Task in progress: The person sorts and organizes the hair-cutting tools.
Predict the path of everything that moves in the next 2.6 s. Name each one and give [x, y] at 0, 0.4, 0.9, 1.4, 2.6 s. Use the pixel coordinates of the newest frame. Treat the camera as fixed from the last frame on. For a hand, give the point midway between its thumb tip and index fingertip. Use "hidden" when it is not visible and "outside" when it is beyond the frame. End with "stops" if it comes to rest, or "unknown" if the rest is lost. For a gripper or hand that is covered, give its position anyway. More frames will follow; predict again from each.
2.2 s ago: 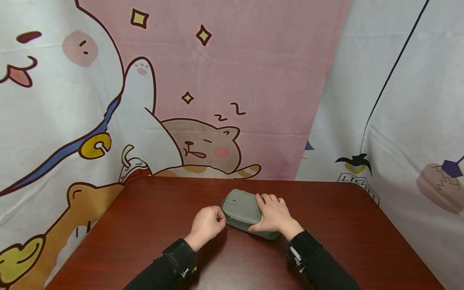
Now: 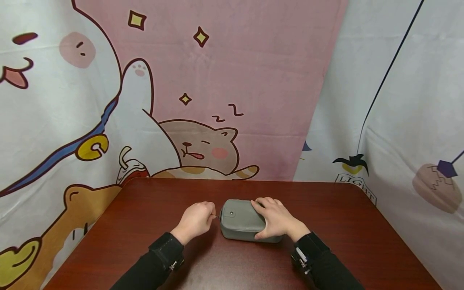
left hand: [214, 218] [215, 215] [216, 211] [221, 206] [216, 206]

